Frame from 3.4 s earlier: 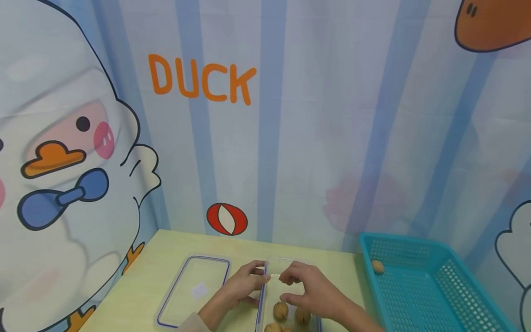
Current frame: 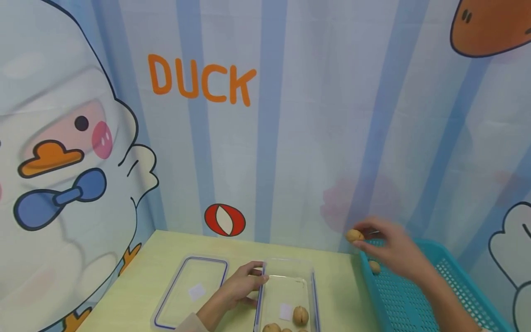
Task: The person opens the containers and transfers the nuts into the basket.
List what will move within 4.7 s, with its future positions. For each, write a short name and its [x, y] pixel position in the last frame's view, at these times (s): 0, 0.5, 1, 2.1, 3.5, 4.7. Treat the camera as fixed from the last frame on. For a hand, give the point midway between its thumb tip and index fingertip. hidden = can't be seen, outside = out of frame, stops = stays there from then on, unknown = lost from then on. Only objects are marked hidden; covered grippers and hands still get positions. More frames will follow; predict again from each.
brown walnut: [354, 236] [376, 240] [381, 255] [378, 266] [378, 282] [378, 282]
right hand: [344, 231] [364, 233] [369, 246] [371, 249] [295, 271] [293, 304]

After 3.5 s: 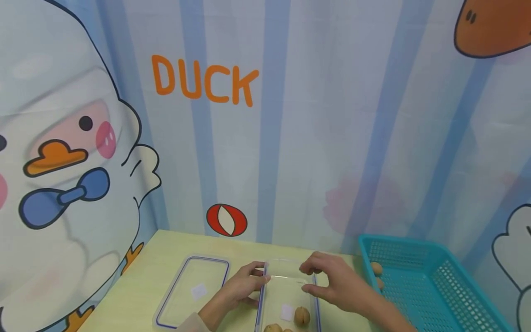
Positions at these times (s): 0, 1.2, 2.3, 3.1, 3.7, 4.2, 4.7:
brown walnut: [302, 316] [300, 317] [302, 321] [303, 322] [302, 303] [345, 273] [386, 258]
right hand: [297, 272] [294, 304] [298, 309] [296, 307] [293, 298] [331, 264] [368, 248]

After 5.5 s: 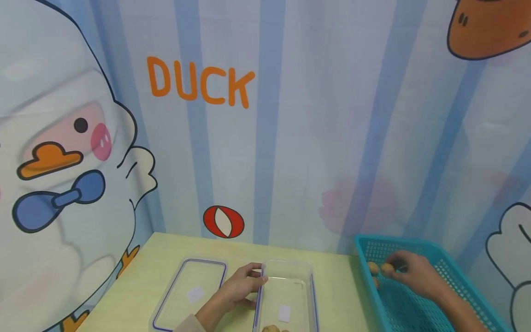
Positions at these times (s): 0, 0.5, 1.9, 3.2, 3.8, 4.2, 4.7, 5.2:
brown walnut: [387, 269] [441, 312] stops
brown walnut: [270, 329] [270, 329] [270, 329] [277, 315] [338, 258] [374, 252] [385, 259] [386, 263]
right hand: [373, 260] [374, 256] [274, 301] [271, 301] [329, 249] [364, 241] [374, 248] [375, 251]

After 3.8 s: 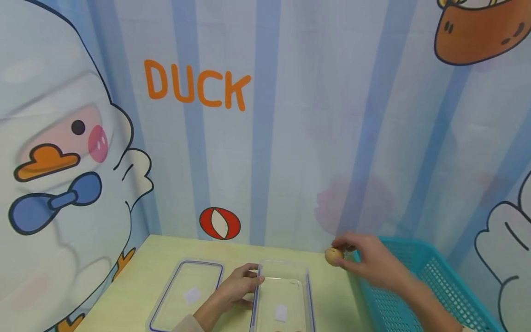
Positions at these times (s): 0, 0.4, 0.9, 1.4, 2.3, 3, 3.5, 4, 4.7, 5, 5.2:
brown walnut: [334, 256] [368, 250] [378, 258] [380, 261] hidden [417, 294] stops
right hand: [325, 248] [358, 241] [368, 247] [369, 250] [333, 237] [268, 284] [267, 307] [266, 313] [269, 317] stops

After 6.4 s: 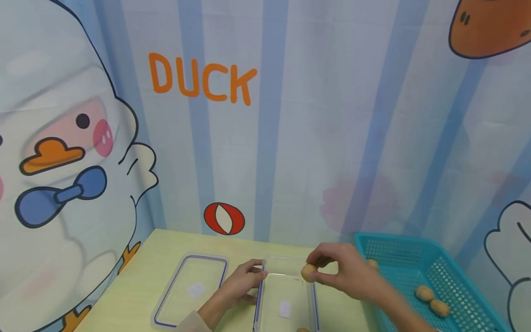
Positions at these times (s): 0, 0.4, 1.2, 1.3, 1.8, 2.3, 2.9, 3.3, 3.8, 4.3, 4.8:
brown walnut: [309, 272] [354, 251] [387, 247] [388, 249] [388, 255] [422, 272] stops
right hand: [303, 263] [344, 243] [376, 238] [377, 240] [377, 245] [378, 244] [342, 241] [305, 263] [293, 294] [291, 312] [293, 318]

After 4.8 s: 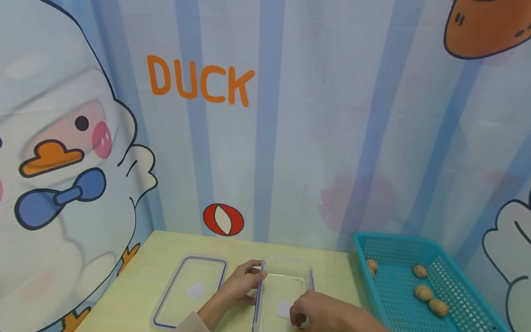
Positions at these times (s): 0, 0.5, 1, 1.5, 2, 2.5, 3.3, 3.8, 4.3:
brown walnut: [300, 329] [294, 323] [292, 298] [330, 264] [370, 246] [380, 252] [384, 254] [403, 302] hidden
right hand: [292, 318] [286, 310] [286, 286] [324, 253] [362, 235] [371, 241] [375, 243] [371, 239] [351, 233]

